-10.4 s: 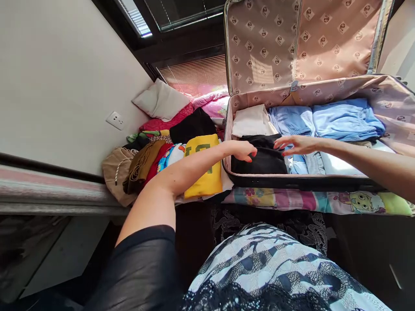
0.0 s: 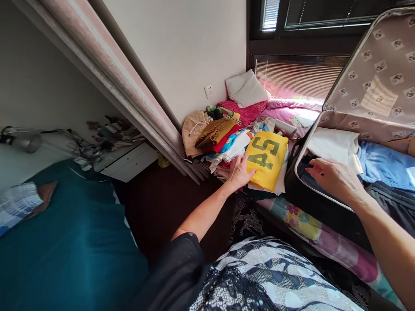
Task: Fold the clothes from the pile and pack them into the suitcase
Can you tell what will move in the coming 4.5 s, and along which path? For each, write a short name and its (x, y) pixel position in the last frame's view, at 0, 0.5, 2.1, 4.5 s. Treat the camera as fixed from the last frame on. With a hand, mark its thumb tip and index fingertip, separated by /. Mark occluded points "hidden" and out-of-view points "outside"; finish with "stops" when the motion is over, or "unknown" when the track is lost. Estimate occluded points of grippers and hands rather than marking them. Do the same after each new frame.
left hand: (254, 170)/(248, 153) (214, 147)/(202, 130) (197, 126)/(195, 128) (198, 131)/(195, 130)
right hand: (307, 169)/(307, 170) (300, 173)/(297, 172) (234, 148)/(233, 140) (217, 148)/(214, 142)

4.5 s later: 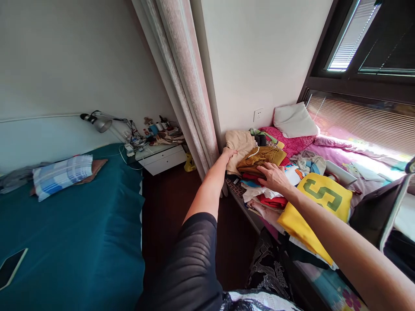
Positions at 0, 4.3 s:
beige drawstring pants: (239, 147) outside

